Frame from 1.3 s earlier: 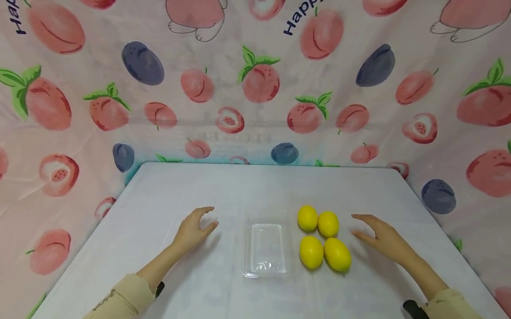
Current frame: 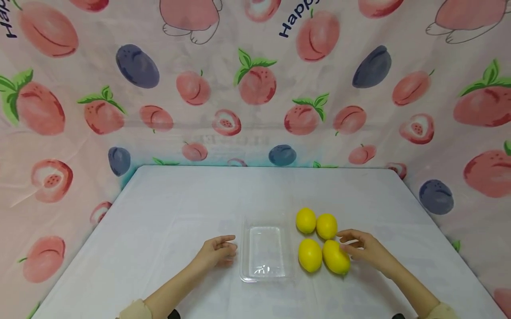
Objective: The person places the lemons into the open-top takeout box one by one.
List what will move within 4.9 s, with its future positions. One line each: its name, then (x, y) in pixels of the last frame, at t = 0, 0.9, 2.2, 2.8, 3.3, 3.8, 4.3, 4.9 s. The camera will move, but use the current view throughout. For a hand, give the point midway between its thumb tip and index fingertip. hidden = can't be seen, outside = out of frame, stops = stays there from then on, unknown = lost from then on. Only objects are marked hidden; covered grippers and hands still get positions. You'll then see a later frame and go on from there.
yellow lemon: (336, 257) (335, 257) (338, 252) (321, 241) (296, 234) (276, 233) (262, 238) (258, 236)
left hand: (236, 243) (244, 247) (245, 251) stops
right hand: (339, 239) (333, 246) (336, 241) (320, 229) (294, 225) (275, 224) (258, 230) (257, 230)

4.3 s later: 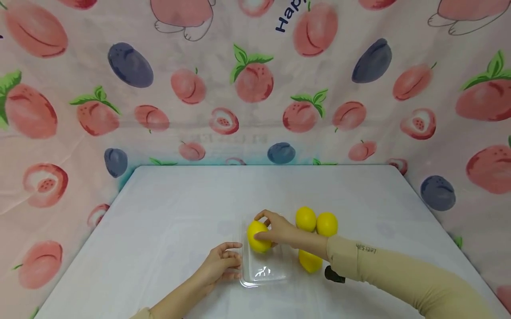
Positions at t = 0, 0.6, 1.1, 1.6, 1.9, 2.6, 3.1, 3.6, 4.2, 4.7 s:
right hand: (256, 229) (255, 229) (259, 228) (264, 226) (265, 224) (279, 220) (291, 224) (304, 230) (309, 244) (307, 251)

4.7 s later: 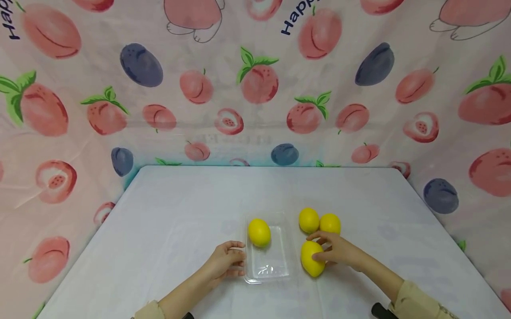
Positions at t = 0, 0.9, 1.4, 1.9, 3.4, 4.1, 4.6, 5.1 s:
yellow lemon: (313, 258) (313, 252) (310, 246) (307, 237) (282, 224) (279, 226) stops
right hand: (310, 250) (311, 244) (309, 236) (305, 229) (279, 217) (275, 220) (273, 229) (271, 225)

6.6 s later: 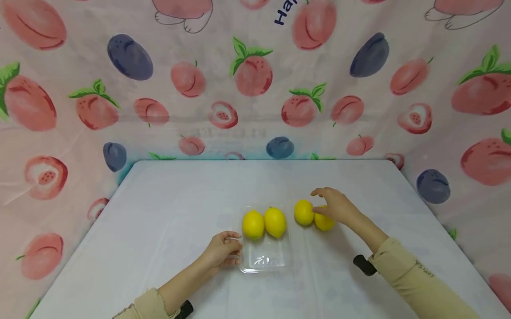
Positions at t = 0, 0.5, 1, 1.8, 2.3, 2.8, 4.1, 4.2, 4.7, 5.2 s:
yellow lemon: (324, 221) (324, 221) (324, 219) (334, 213) (324, 214) (304, 222) (257, 248) (256, 247) (257, 252) (258, 251)
right hand: (313, 204) (323, 210) (321, 212) (331, 206) (322, 207) (302, 215) (254, 242) (252, 242) (255, 247) (257, 244)

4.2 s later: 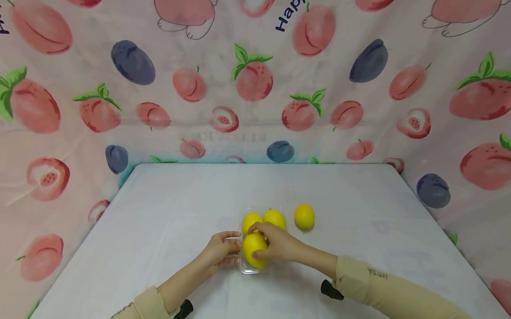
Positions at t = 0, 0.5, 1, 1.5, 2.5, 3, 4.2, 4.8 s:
right hand: (252, 245) (254, 250) (257, 247) (289, 216) (305, 199) (303, 205) (302, 212) (302, 212)

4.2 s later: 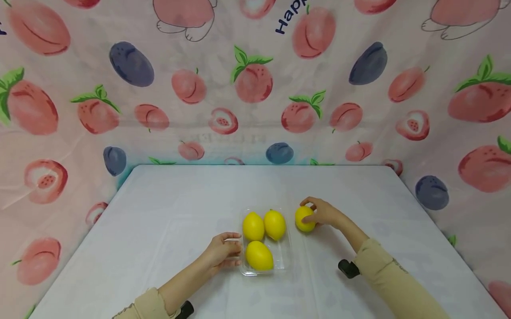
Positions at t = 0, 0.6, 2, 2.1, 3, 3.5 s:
yellow lemon: (305, 219) (305, 219) (284, 243) (283, 243) (276, 254) (276, 253)
right hand: (302, 214) (302, 214) (281, 238) (280, 240) (273, 252) (273, 251)

